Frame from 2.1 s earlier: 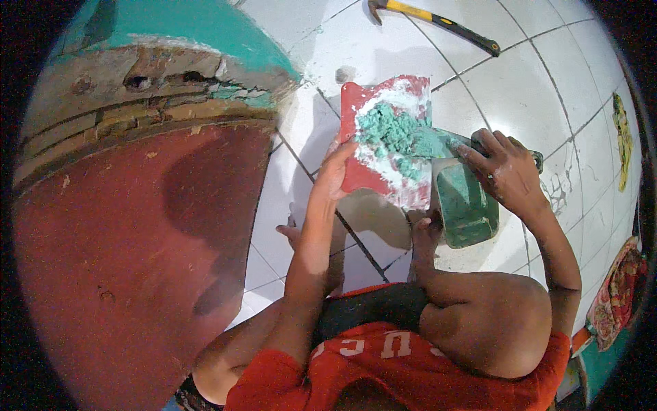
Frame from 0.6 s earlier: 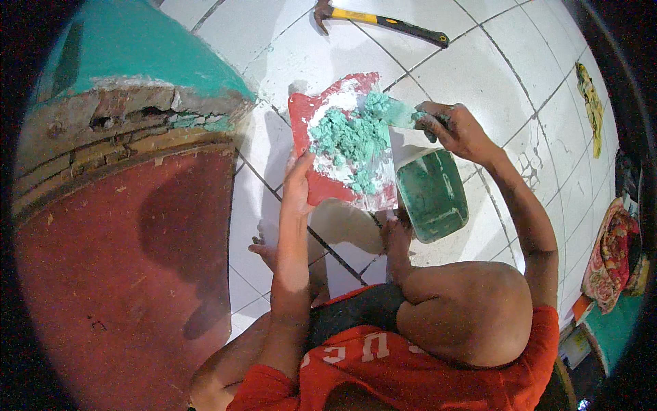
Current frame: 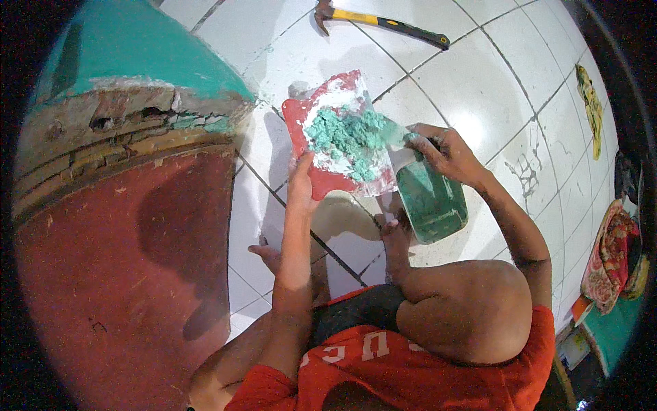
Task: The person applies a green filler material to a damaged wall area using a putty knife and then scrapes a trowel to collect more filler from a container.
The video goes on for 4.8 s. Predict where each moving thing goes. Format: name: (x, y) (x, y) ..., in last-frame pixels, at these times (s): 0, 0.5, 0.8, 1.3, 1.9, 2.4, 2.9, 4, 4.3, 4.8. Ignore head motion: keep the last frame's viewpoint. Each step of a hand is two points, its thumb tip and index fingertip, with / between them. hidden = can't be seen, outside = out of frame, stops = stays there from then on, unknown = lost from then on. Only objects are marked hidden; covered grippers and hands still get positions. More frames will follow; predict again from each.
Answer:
wide red scraper with green filler: (340, 138) (342, 143) (337, 139) (331, 136) (341, 143) (354, 152) (347, 128) (340, 140) (338, 141) (310, 120)
putty knife with dark handle: (404, 137) (398, 126) (409, 138) (430, 134) (401, 138) (401, 116) (395, 135) (405, 146) (408, 149) (440, 148)
left hand: (313, 153)/(316, 141) (306, 157)/(314, 141) (307, 156)/(306, 137) (307, 155)/(307, 140) (315, 156)/(313, 141) (329, 142)/(334, 133) (323, 134)/(327, 123) (306, 149)/(312, 130) (306, 152)/(307, 129) (281, 140)/(291, 128)
right hand: (417, 139)/(408, 138) (414, 142)/(401, 125) (422, 153)/(410, 137) (443, 147)/(437, 140) (411, 138)/(413, 149) (400, 119)/(398, 109) (411, 152)/(389, 127) (429, 160)/(412, 143) (432, 162)/(416, 146) (453, 160)/(443, 152)

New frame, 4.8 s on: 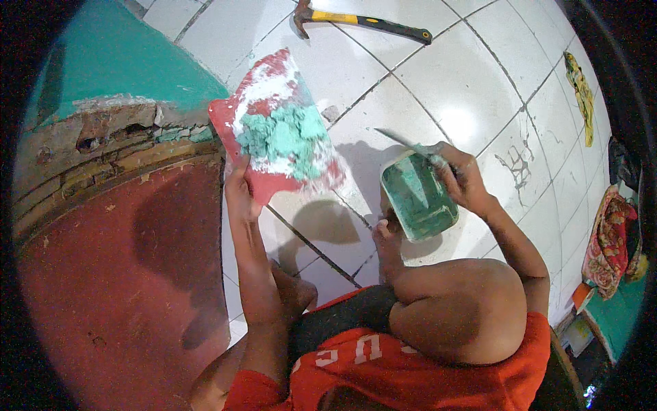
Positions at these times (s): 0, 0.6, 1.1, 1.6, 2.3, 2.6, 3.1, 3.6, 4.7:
wide red scraper with green filler: (275, 132) (313, 131) (328, 137) (330, 144) (322, 132) (319, 150) (287, 167) (309, 163) (309, 161)
putty knife with dark handle: (422, 151) (391, 189) (385, 167) (378, 131) (380, 155) (404, 132) (364, 109) (332, 109) (364, 130)
left hand: (246, 157)/(256, 142) (298, 165)/(296, 141) (313, 165)/(308, 138) (301, 163)/(305, 147) (297, 152)/(305, 134) (284, 164)/(293, 144) (266, 187)/(277, 170) (287, 175)/(300, 160) (277, 175)/(287, 161)
right hand: (437, 164)/(426, 155) (399, 195)/(394, 183) (390, 165)/(386, 148) (405, 156)/(381, 134) (401, 181)/(379, 159) (427, 142)/(408, 123) (363, 122)/(362, 98) (330, 128)/(338, 116) (365, 142)/(360, 117)

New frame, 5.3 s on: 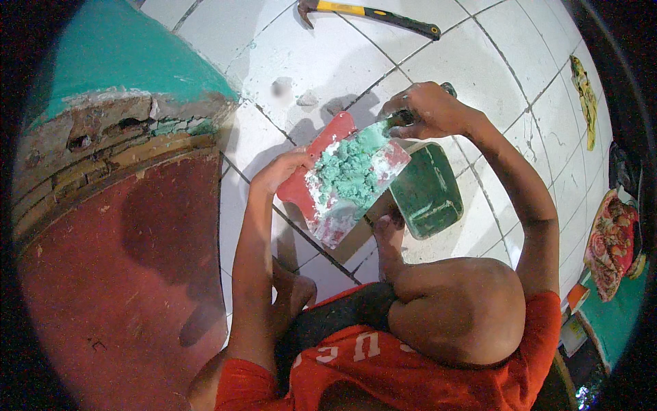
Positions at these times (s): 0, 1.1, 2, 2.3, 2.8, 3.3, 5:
wide red scraper with green filler: (341, 179) (325, 150) (318, 146) (312, 139) (336, 116) (338, 108) (334, 112)
putty knife with dark handle: (393, 120) (363, 153) (404, 152) (445, 152) (374, 165) (375, 147) (381, 152)
left hand: (311, 158)/(321, 156) (286, 141)/(299, 134) (278, 152)/(290, 133) (271, 147)/(281, 132) (305, 139)/(326, 124) (307, 136)/(322, 117) (307, 134)/(317, 119)
right hand: (401, 132)/(390, 112) (389, 170)/(363, 157) (432, 171)/(413, 156) (461, 164)/(450, 149) (393, 184)/(378, 159) (397, 178)/(380, 146) (402, 174)/(390, 149)

